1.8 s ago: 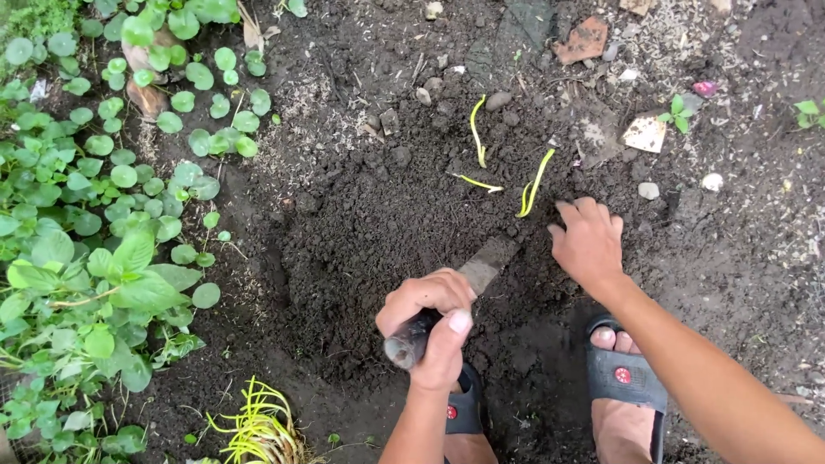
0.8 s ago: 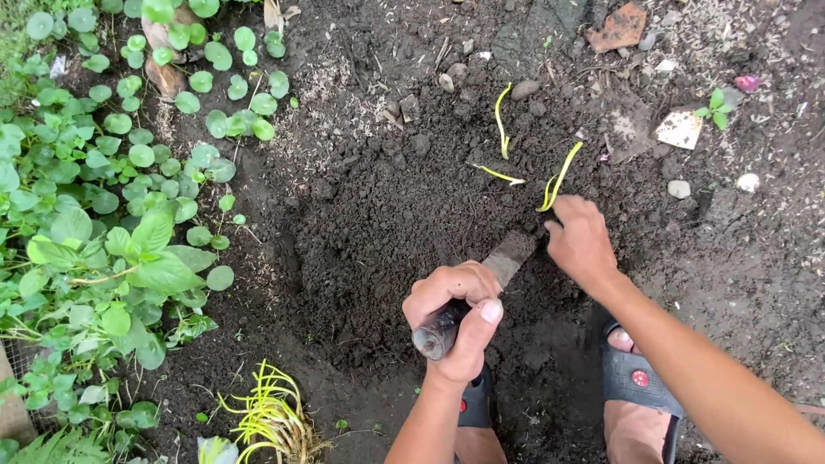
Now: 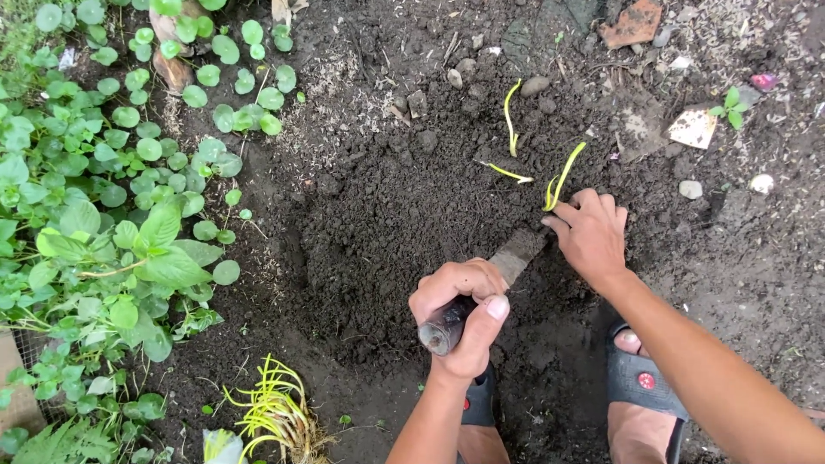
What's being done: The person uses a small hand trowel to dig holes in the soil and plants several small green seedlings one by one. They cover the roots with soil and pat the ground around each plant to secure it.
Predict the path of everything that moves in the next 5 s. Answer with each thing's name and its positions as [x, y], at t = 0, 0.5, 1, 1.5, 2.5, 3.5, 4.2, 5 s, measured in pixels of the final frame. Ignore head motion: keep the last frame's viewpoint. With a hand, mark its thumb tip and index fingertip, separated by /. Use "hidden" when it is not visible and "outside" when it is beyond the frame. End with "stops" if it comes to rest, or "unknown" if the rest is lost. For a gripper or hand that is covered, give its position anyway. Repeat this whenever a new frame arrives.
metal trowel with dark tubular handle: [483, 287] [478, 296] [466, 302] [456, 305] [486, 293] [358, 344] [351, 342] [351, 342]
left hand: [501, 299]/[495, 303] [493, 315]/[487, 323] [480, 324]/[471, 329] [465, 327]/[462, 331] [518, 346]/[505, 342] [358, 323]/[352, 323] [335, 450]/[336, 439] [327, 417]/[322, 421]
right hand: [547, 219]/[551, 213] [548, 252]/[562, 211] [569, 233]/[562, 225] [539, 211]/[539, 202] [546, 224]/[553, 214] [371, 307]/[350, 302] outside outside/[318, 449]

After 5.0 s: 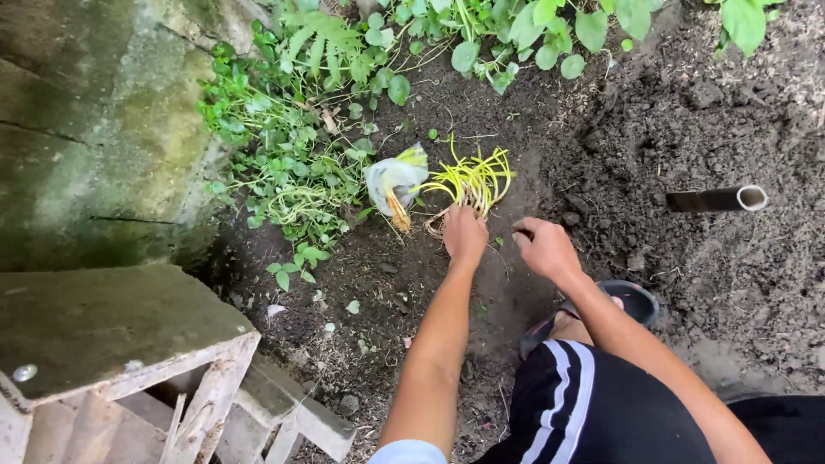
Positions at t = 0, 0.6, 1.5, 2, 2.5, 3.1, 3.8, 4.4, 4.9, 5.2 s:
left hand: [482, 221]/[475, 220] [480, 217]/[477, 220] outside outside outside outside outside outside outside outside
right hand: [518, 236]/[514, 228] [529, 235]/[525, 227] outside outside outside outside outside outside outside outside

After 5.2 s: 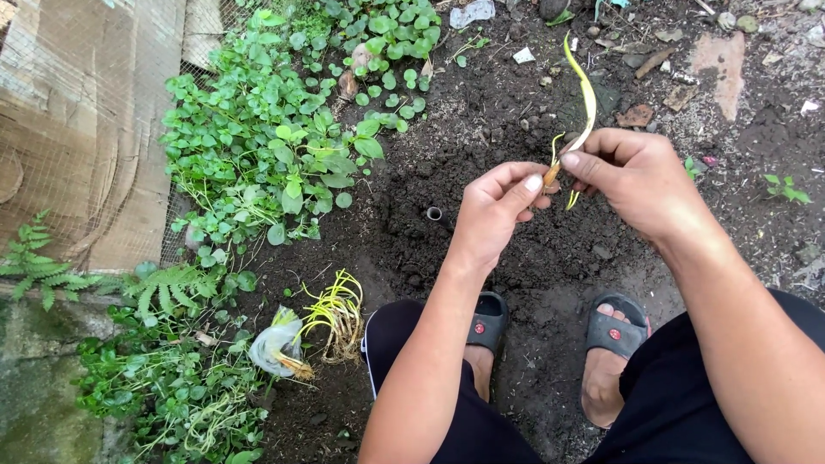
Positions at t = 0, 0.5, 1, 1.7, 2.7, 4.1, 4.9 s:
yellow-green seedling with bulb and roots: [584, 131] [591, 134] [593, 134] [594, 132] [601, 130] [488, 156] [490, 163]
left hand: [540, 181]/[549, 170] [547, 188]/[553, 173] [560, 187]/[553, 179] [559, 198]/[557, 179] [552, 203]/[555, 206] [523, 173]/[529, 170] [520, 175]/[527, 169]
right hand: [563, 160]/[564, 170] [563, 166]/[553, 165] [558, 170]/[558, 170] [560, 166]/[562, 174] [569, 156]/[591, 177] [534, 198]/[532, 199] [542, 187]/[544, 184]

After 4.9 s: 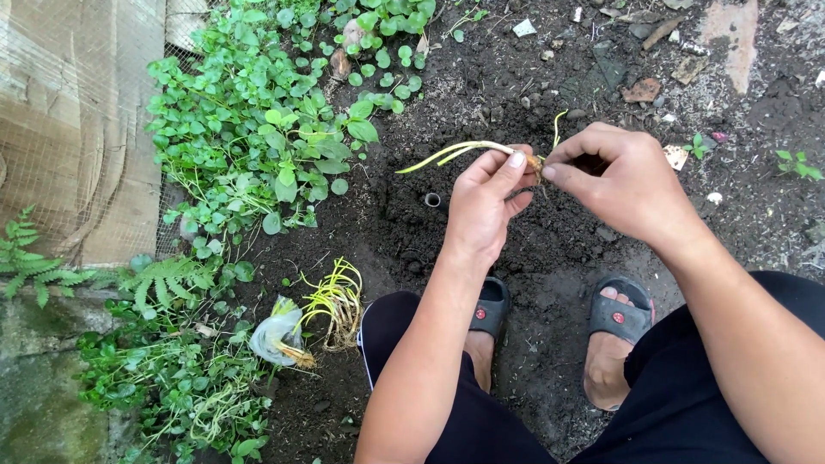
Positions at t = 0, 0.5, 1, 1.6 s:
left hand: [522, 157]/[529, 151] [524, 155]/[529, 160] [522, 153]/[521, 162] [529, 157]/[522, 168]

